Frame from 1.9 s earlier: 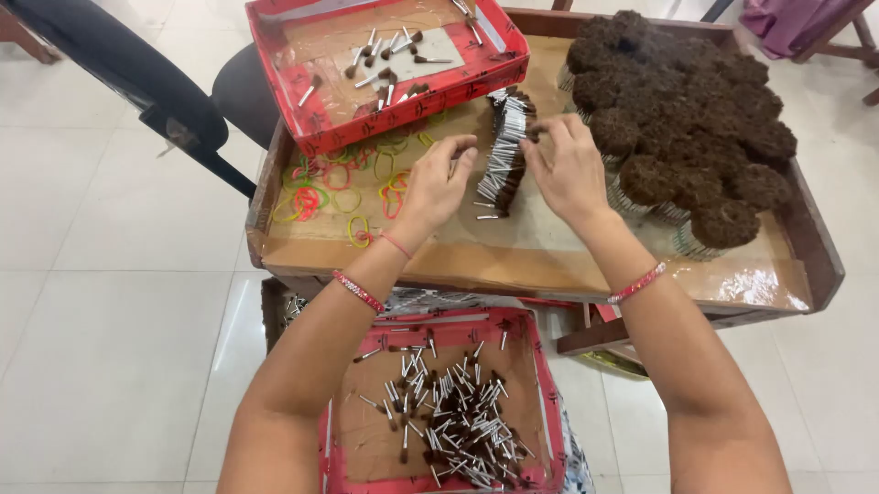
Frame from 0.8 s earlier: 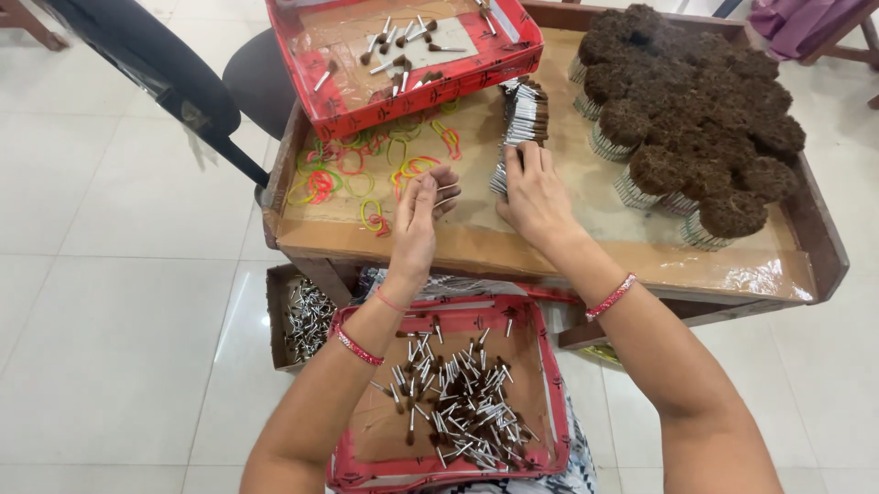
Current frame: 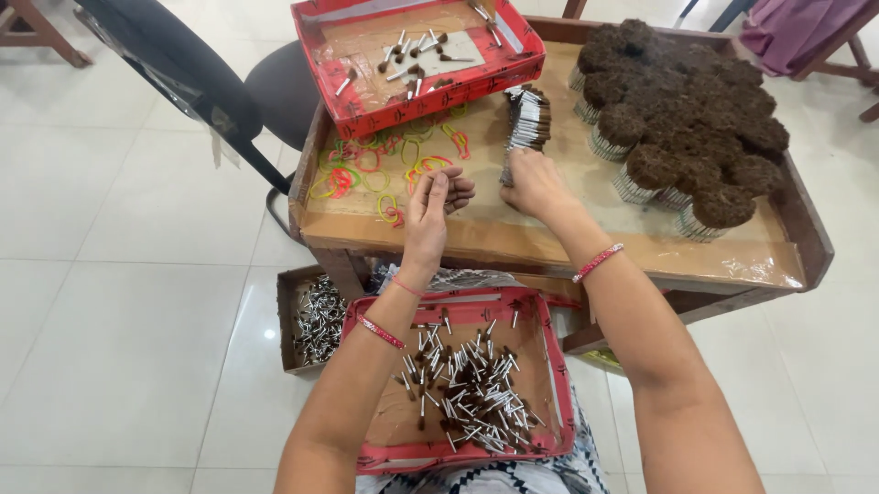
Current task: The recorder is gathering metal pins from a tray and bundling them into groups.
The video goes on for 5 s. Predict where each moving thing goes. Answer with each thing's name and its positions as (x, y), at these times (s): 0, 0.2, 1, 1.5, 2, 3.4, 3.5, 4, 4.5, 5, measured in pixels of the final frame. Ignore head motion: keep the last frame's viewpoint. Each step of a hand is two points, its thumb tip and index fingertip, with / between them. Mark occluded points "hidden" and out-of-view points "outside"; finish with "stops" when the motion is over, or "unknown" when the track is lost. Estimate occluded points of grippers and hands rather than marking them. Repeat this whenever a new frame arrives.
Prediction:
bunch of metal pins with brown bristle tips: (508, 173) (535, 155) (467, 324) (451, 342) hidden hidden hidden hidden hidden hidden
left hand: (437, 175)/(457, 172) (441, 178)/(457, 175) (456, 317)/(461, 283) (410, 298)/(436, 287) (463, 315)/(465, 291) (491, 312)/(491, 285) (484, 303)/(482, 279) (478, 306)/(476, 283) (482, 302)/(479, 280) (484, 297)/(483, 273)
right hand: (507, 189)/(518, 165) (516, 168)/(523, 155) (480, 300)/(457, 300) (472, 320)/(450, 314) (477, 323)/(450, 308) (490, 314)/(478, 294) (490, 308)/(470, 294) (484, 312)/(465, 303) (489, 312)/(470, 303) (493, 313)/(471, 306)

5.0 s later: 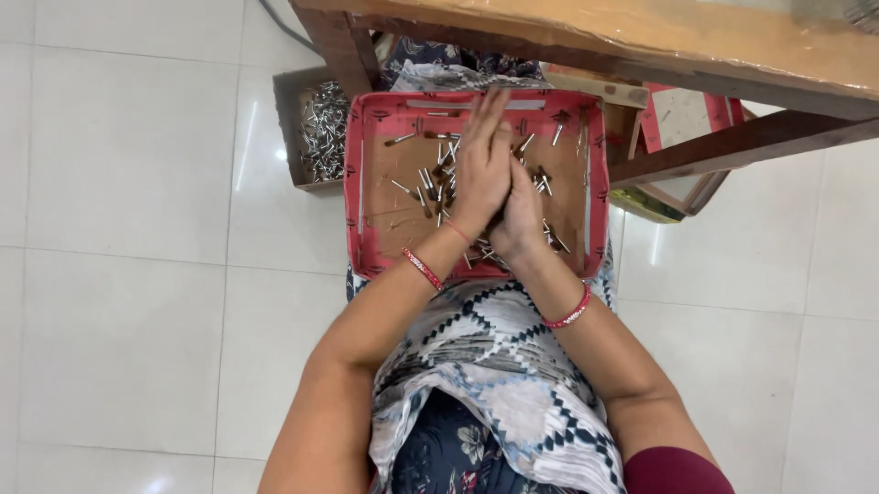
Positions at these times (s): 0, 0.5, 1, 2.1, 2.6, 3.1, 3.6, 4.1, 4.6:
bunch of metal pins with brown bristle tips: hidden hidden hidden hidden hidden hidden (531, 193) (516, 190) (506, 191)
left hand: (521, 141)/(522, 105) (520, 141)/(525, 107) (520, 149)/(521, 114) (524, 148)/(520, 116) (531, 141)/(529, 110) (539, 157)/(540, 120) (543, 141)/(553, 120) (500, 219)/(498, 200) (496, 213)/(494, 203)
right hand: (527, 157)/(499, 145) (530, 152)/(502, 136) (527, 155)/(500, 137) (526, 153)/(495, 134) (534, 150)/(504, 129) (539, 150)/(511, 123) (544, 166)/(513, 140) (543, 163)/(525, 141) (536, 163)/(510, 154)

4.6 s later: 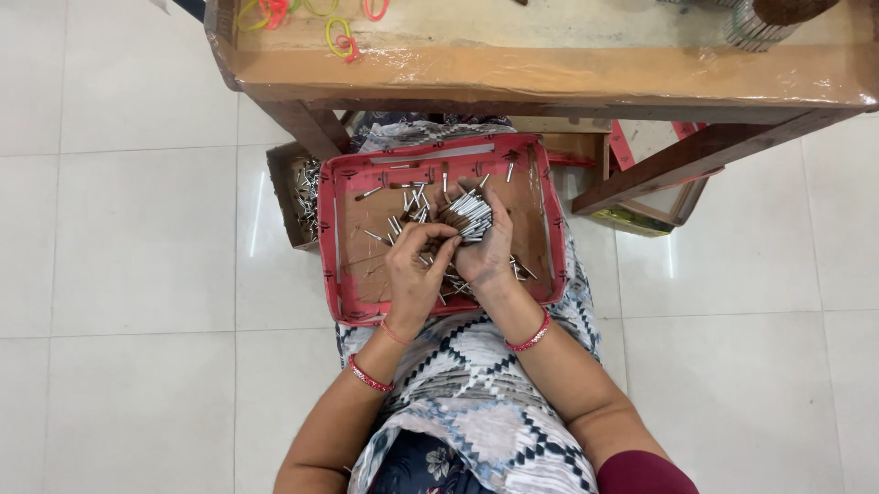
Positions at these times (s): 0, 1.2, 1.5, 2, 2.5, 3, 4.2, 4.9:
bunch of metal pins with brown bristle tips: (466, 217) (457, 219) (457, 222) (450, 225) (448, 226) (461, 216) hidden hidden
left hand: (455, 239)/(452, 230) (461, 246)/(451, 235) (451, 229)/(442, 217) (404, 195)/(419, 173) (406, 196)/(419, 173) (462, 246)/(451, 231) (472, 200)/(476, 176) (478, 181)/(476, 150)
right hand: (493, 187)/(468, 182) (485, 195)/(455, 195) (482, 195)/(462, 198) (484, 196)/(449, 195) (469, 199)/(452, 199) (491, 193)/(462, 191) (478, 198)/(452, 173) (493, 193)/(471, 175)

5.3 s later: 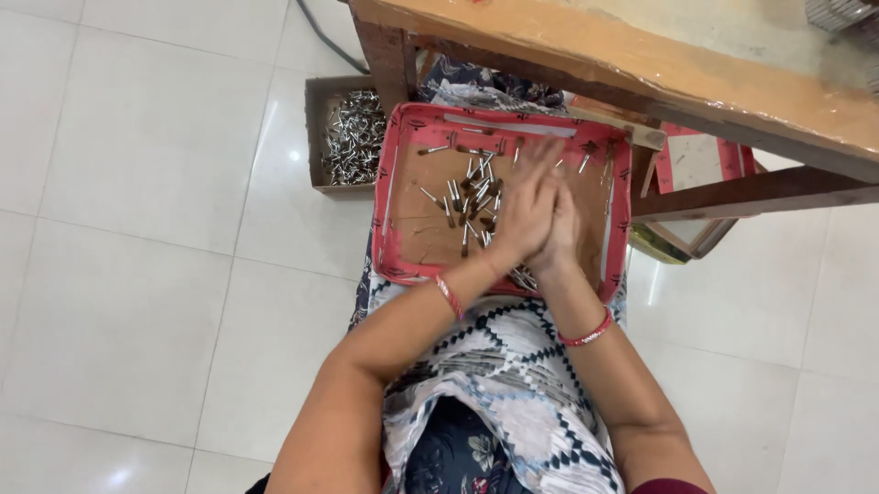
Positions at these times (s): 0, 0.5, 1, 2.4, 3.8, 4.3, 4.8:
left hand: (558, 176)/(562, 142) (556, 165)/(560, 132) (555, 157)/(558, 124) (530, 140)/(533, 108) (539, 154)/(543, 119) (543, 167)/(544, 131) (556, 170)/(558, 137)
right hand: (564, 172)/(542, 149) (557, 172)/(539, 146) (554, 157)/(533, 137) (554, 165)/(525, 148) (549, 160)/(520, 147) (545, 163)/(526, 139) (557, 166)/(533, 129)

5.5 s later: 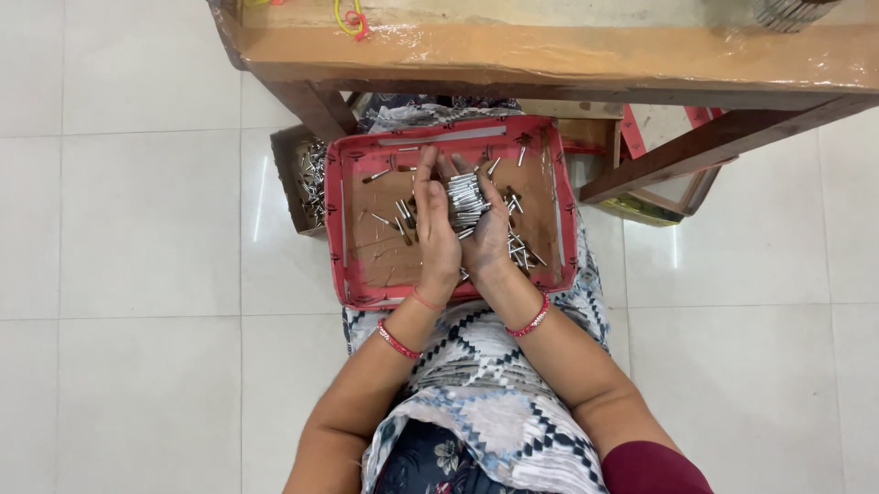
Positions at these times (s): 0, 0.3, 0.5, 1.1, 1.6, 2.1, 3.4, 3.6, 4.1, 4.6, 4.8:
bunch of metal pins with brown bristle tips: (464, 200) (473, 197) (470, 197) (448, 213) (453, 208) (453, 209) (442, 213) (440, 218) (435, 219) hidden hidden
left hand: (426, 183)/(429, 150) (453, 224)/(443, 200) (456, 227)/(450, 218) (401, 196)/(406, 177) (428, 232)/(417, 218) (445, 235)/(433, 224) (436, 225)/(420, 221) (403, 200)/(402, 179) (385, 186)/(404, 159) (450, 195)/(448, 162) (454, 200)/(457, 168)
right hand: (486, 170)/(460, 155) (497, 167)/(467, 156) (505, 169)/(464, 162) (476, 181)/(448, 181) (484, 179)/(452, 177) (471, 183)/(446, 183) (462, 185)/(442, 188) (463, 187)/(441, 193) (453, 188)/(432, 194) (460, 193)/(432, 181) (461, 189)/(439, 169)

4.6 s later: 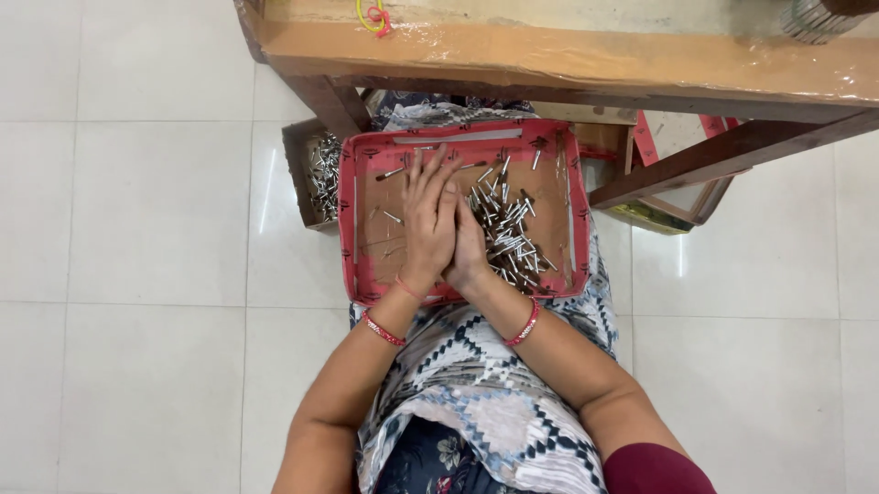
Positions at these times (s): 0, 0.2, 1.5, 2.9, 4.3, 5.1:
left hand: (455, 194)/(455, 162) (459, 200)/(463, 168) (506, 168)/(505, 137) (505, 167)/(506, 133) (517, 168)/(516, 132) (516, 172)/(516, 136)
right hand: (464, 194)/(437, 181) (466, 189)/(444, 169) (516, 171)/(498, 153) (514, 167)/(494, 146) (539, 177)/(522, 155) (535, 171)/(515, 145)

